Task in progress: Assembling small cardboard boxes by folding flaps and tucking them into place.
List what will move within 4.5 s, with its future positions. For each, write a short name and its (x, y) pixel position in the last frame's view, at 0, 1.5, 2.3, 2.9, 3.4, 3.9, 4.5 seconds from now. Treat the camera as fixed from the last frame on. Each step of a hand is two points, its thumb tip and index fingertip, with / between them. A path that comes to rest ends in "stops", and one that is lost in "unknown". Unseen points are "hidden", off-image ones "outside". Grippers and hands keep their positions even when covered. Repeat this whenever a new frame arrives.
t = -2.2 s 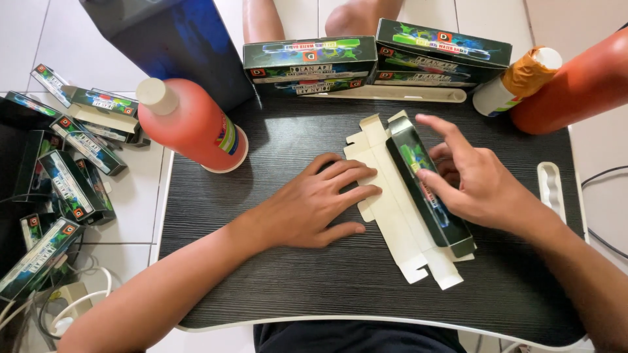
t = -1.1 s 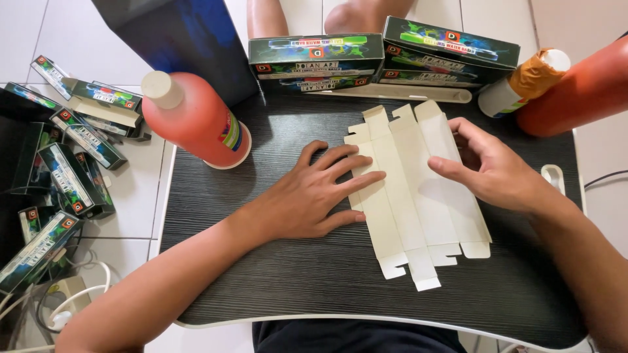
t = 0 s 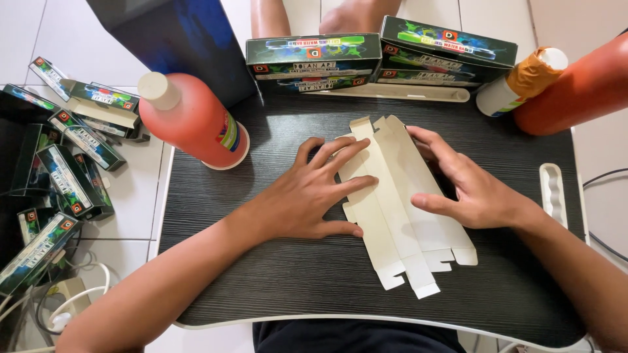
dark green printed cardboard box with cream interior: (405, 204) (415, 211) (409, 226) (408, 228) (405, 232) (409, 230) (409, 235)
left hand: (364, 236)/(372, 181) (367, 229)/(372, 155) (368, 231)/(370, 144) (361, 239)/(379, 153) (369, 238)/(375, 146) (359, 212)/(379, 151) (362, 192)/(378, 148)
right hand: (416, 203)/(407, 131) (420, 187)/(408, 136) (422, 180)/(403, 157) (424, 186)/(401, 159) (414, 188)/(391, 160) (407, 179)/(397, 142) (405, 180)/(397, 161)

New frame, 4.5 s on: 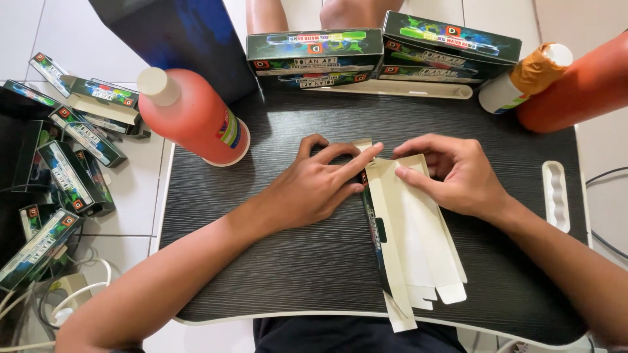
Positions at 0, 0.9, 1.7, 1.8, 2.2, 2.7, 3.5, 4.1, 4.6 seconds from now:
dark green printed cardboard box with cream interior: (408, 231) (401, 214) (405, 172) (401, 174) (376, 196) (369, 227) (375, 226) (383, 228) (387, 228)
left hand: (360, 188)/(376, 144) (357, 185)/(355, 168) (340, 182)/(324, 171) (332, 160)/(331, 151) (300, 129)/(333, 114) (362, 209)/(366, 154) (360, 213)/(367, 154) (367, 223)/(370, 158) (365, 227)/(373, 157)
right hand: (404, 176)/(396, 156) (405, 264)/(424, 243) (453, 211)/(435, 202) (455, 204)/(436, 199) (449, 188)/(424, 193) (403, 189)/(387, 171) (399, 177)/(391, 152) (398, 166)/(395, 163) (402, 162)/(401, 160)

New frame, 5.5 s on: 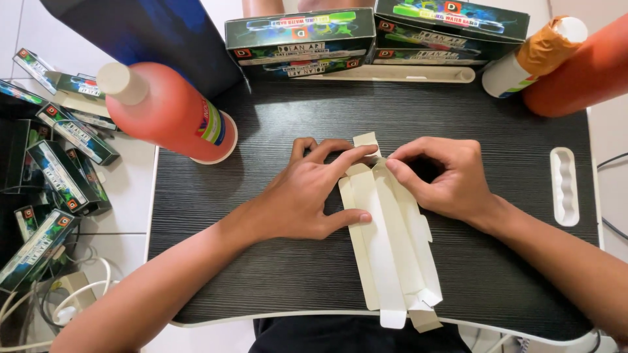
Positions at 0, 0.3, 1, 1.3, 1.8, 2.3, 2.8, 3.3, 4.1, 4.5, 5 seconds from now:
dark green printed cardboard box with cream interior: (391, 235) (392, 237) (387, 232) (390, 196) (393, 145) (388, 138) (389, 144) (388, 143) (390, 142) stops
left hand: (369, 219)/(373, 148) (367, 215)/(374, 162) (363, 185)/(373, 149) (368, 297)/(392, 245) (355, 208)/(371, 198) (314, 180)/(326, 175) (329, 174)/(318, 165) (332, 173)/(293, 148) (328, 170)/(309, 104) (334, 160)/(318, 108) (326, 157)/(317, 113)
right hand: (394, 165)/(393, 160) (392, 165)/(391, 166) (395, 150)/(405, 165) (426, 130)/(435, 146) (464, 127)/(468, 130) (463, 145)/(460, 142) (454, 148)/(457, 155) (452, 144)/(482, 147) (457, 146)/(474, 129) (454, 146)/(472, 112) (463, 145)/(466, 119)

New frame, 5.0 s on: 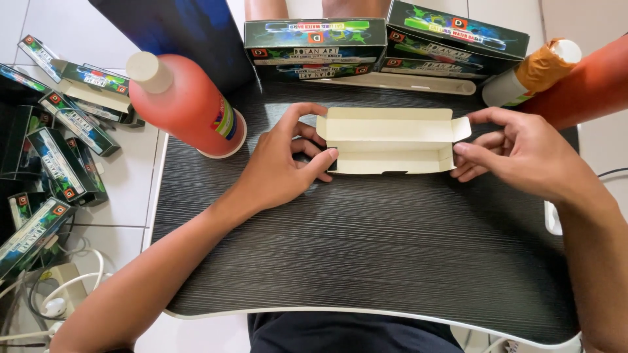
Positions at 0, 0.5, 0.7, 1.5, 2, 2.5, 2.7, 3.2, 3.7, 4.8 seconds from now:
dark green printed cardboard box with cream interior: (391, 141) (390, 141) (390, 141) (391, 148) (394, 147) (392, 149) (393, 148) (392, 149) (391, 149) (389, 158)
left hand: (332, 156)/(325, 113) (330, 158)/(322, 116) (329, 158)/(323, 118) (328, 158)/(326, 122) (329, 155)/(329, 111) (332, 157)/(333, 119) (335, 154)/(334, 120) (320, 147)/(331, 121) (337, 145)/(330, 118) (318, 174)/(340, 157)
right hand: (461, 151)/(464, 127) (452, 155)/(453, 154) (452, 156)/(455, 153) (448, 158)/(455, 147) (449, 155)/(452, 143) (450, 147)/(443, 137) (481, 135)/(444, 131) (469, 157)/(444, 142) (468, 147)/(458, 158) (460, 179)/(440, 155)

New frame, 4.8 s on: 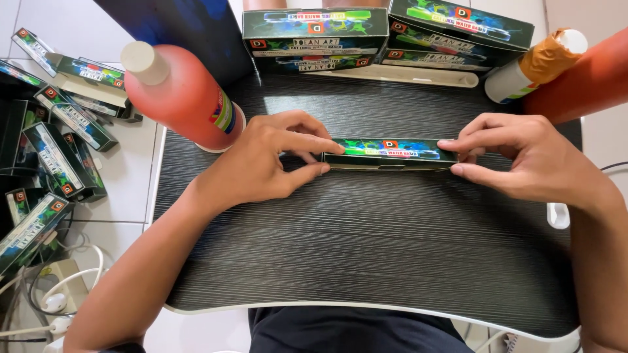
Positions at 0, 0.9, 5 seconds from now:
dark green printed cardboard box with cream interior: (391, 153) (386, 156) (122, 221)
left hand: (318, 170)/(340, 153) (338, 171)/(340, 166) (354, 188)/(367, 154)
right hand: (462, 174)/(443, 151) (426, 177)/(422, 157) unknown

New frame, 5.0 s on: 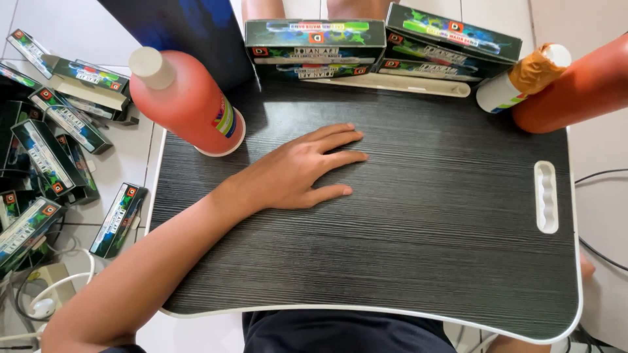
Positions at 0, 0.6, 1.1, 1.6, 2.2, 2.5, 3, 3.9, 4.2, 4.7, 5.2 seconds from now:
flat cream cardboard box blank: hidden (598, 220) hidden hidden (406, 224) (406, 214) (395, 219) (399, 217) (391, 219) (390, 199) (387, 195)
left hand: (350, 189)/(363, 156) (348, 191)/(362, 157) (346, 190)/(361, 157) (346, 190)/(361, 157) (326, 135)/(339, 114) (387, 272)/(405, 214) (369, 257)/(375, 183) (354, 255)/(359, 185) (361, 245)/(352, 184) (371, 189)/(366, 140) (367, 185)/(368, 131)

